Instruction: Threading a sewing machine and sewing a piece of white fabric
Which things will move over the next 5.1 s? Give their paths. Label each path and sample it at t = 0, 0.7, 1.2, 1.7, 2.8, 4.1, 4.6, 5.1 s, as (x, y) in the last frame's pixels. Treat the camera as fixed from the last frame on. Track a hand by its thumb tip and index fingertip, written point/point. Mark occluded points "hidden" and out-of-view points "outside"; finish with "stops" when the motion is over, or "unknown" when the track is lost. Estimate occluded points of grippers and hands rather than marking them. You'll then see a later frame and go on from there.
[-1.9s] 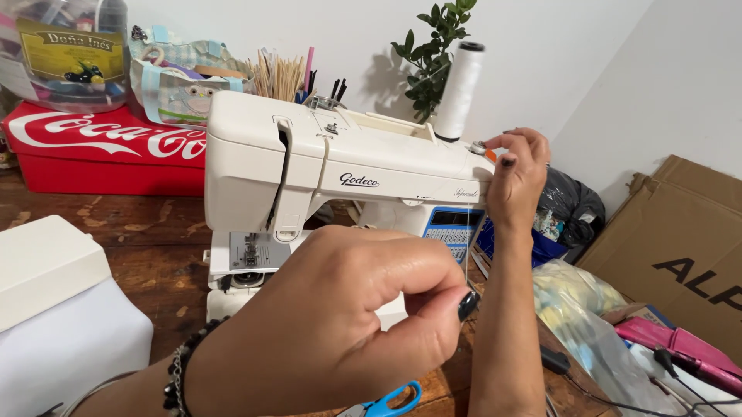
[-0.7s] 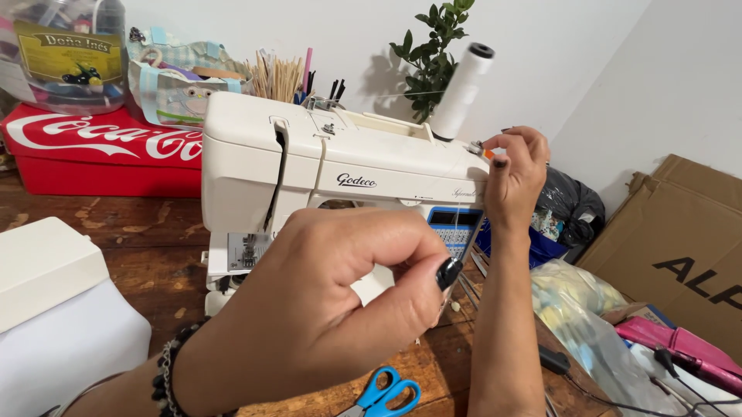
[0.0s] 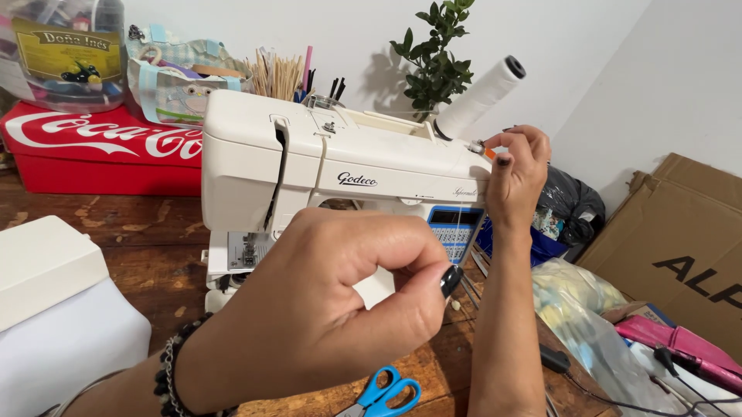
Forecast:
strand of white thread: (458, 222) (458, 241) (461, 239) (456, 231) (445, 217) (434, 194) (446, 237) (448, 246)
left hand: (422, 285)/(406, 310) (408, 339)/(400, 360) (421, 332)/(404, 352) (409, 313)/(390, 335) (396, 285)/(382, 313) (381, 243)/(377, 269) (391, 304)/(380, 327) (413, 325)/(377, 356)
right hand: (509, 155)/(486, 146) (514, 156)/(486, 146) (507, 157)/(472, 140) (508, 156)/(484, 144) (524, 154)/(487, 144) (537, 153)/(491, 147) (530, 151)/(478, 143) (516, 148)/(475, 137)

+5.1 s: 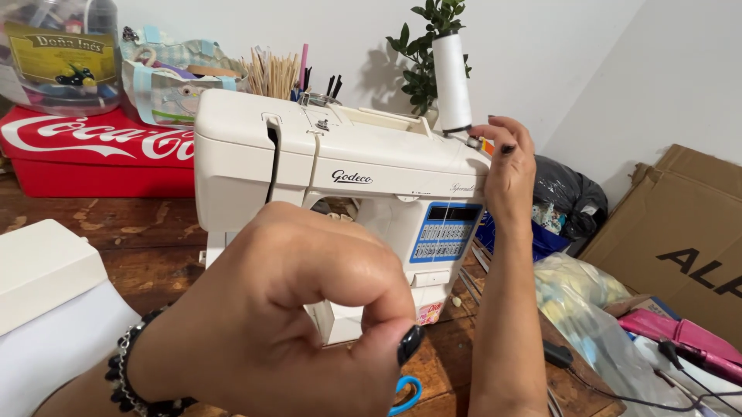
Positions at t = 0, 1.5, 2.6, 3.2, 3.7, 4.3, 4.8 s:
strand of white thread: (438, 243) (417, 268) (402, 214) (398, 207) (395, 208) (402, 283) (407, 273)
left hand: (403, 324)/(366, 357) (385, 320)/(344, 346) (336, 261)/(317, 316) (331, 247)/(326, 298) (328, 250)/(328, 301) (353, 378)/(324, 384) (361, 372)/(332, 375)
right hand: (513, 142)/(472, 132) (509, 142)/(467, 132) (519, 143)/(474, 135) (521, 141)/(485, 141) (525, 141)/(481, 142) (508, 139)/(470, 133) (529, 139)/(487, 142)

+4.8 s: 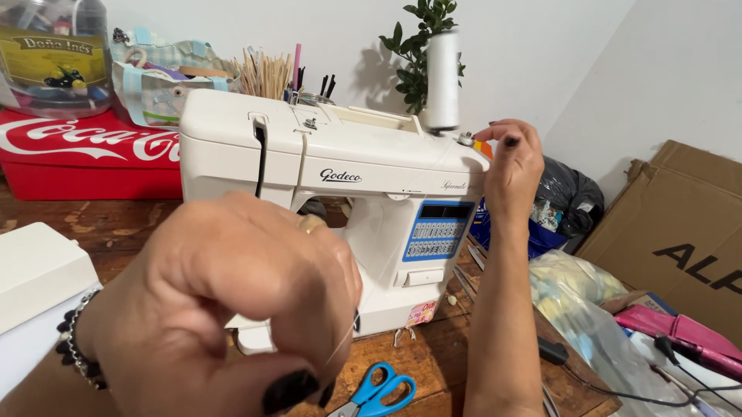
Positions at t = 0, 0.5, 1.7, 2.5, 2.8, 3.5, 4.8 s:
strand of white thread: (380, 272) (379, 290) (380, 272) (375, 271) (375, 264) (369, 231) (367, 235)
left hand: (324, 372)/(308, 377) (319, 379)/(307, 387) (328, 348)/(312, 367) (350, 340)/(328, 369) (327, 316)/(312, 358) (290, 271)/(284, 324) (309, 302)/(302, 342)
right hand: (519, 136)/(478, 140) (504, 140)/(465, 134) (499, 139)/(465, 134) (504, 138)/(472, 140) (498, 139)/(464, 134) (496, 140)/(460, 133) (509, 137)/(473, 142)

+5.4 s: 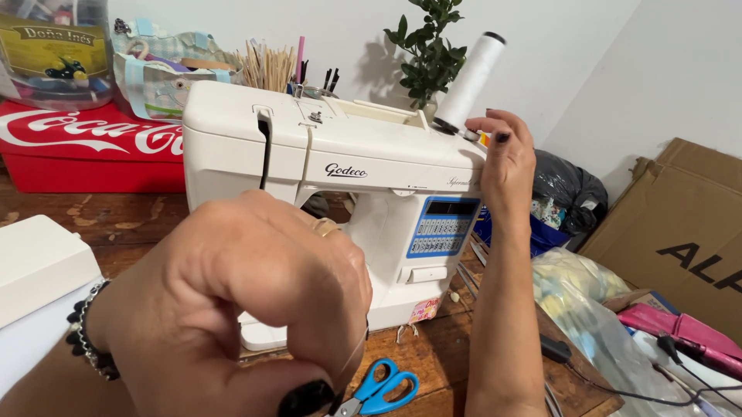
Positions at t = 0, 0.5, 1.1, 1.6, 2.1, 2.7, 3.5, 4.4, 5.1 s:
strand of white thread: (391, 284) (389, 293) (393, 294) (394, 297) (392, 298) (391, 300) (383, 299) (385, 282) (380, 230)
left hand: (332, 376)/(328, 384) outside outside outside outside (381, 357)/(351, 381) (357, 382)/(334, 410) (386, 392)/outside (334, 286)/(314, 334)
right hand: (510, 132)/(471, 127) (515, 130)/(479, 132) (511, 131)/(471, 129) (510, 131)/(477, 132) (520, 133)/(484, 135) (509, 134)/(471, 129) (511, 135)/(477, 134) (519, 133)/(482, 138) (510, 133)/(477, 134)

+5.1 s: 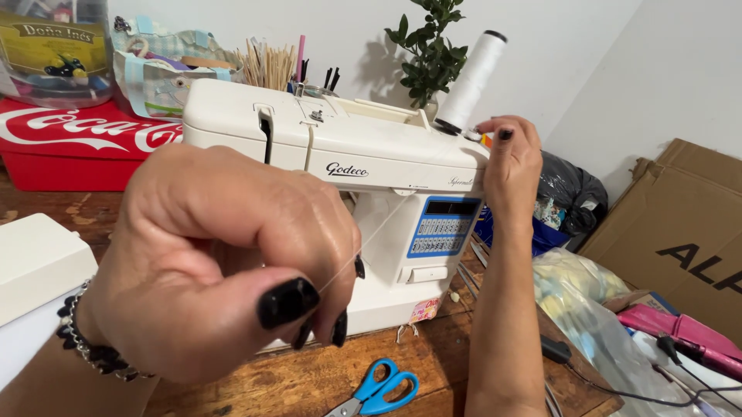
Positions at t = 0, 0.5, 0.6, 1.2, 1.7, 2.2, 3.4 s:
strand of white thread: (384, 222) (388, 252) (391, 258) (392, 266) (413, 281) (415, 280) (431, 261)
left hand: (337, 278)/(317, 327) (319, 306)/(316, 343) (324, 293)/(320, 333) (324, 320)/(314, 352) (359, 330)/(336, 357) (388, 364)/(355, 377) (280, 407)/outside
right hand: (512, 130)/(478, 131) (508, 130)/(476, 131) (515, 130)/(482, 134) (516, 131)/(479, 135) (516, 132)/(475, 133) (508, 132)/(470, 129) (476, 138)/(468, 136)

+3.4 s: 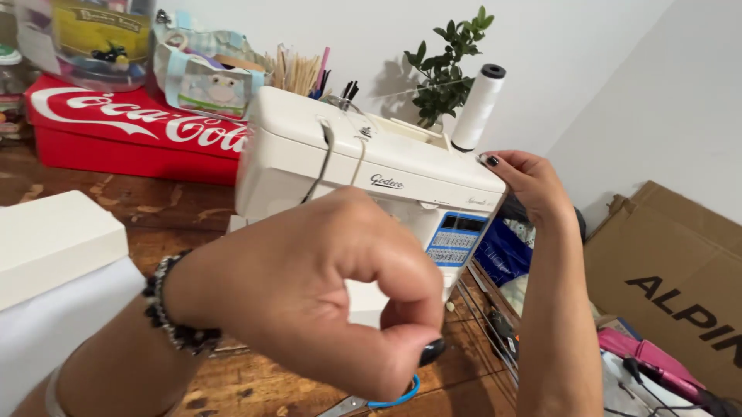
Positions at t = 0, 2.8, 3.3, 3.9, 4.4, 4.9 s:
small bobbin with white thread: (483, 159) hidden hidden (329, 265) (315, 313) (307, 329)
metal bobbin case: hidden (105, 383) (105, 383) (116, 387) (305, 307) (294, 324)
strand of white thread: (452, 266) outside outside outside outside outside

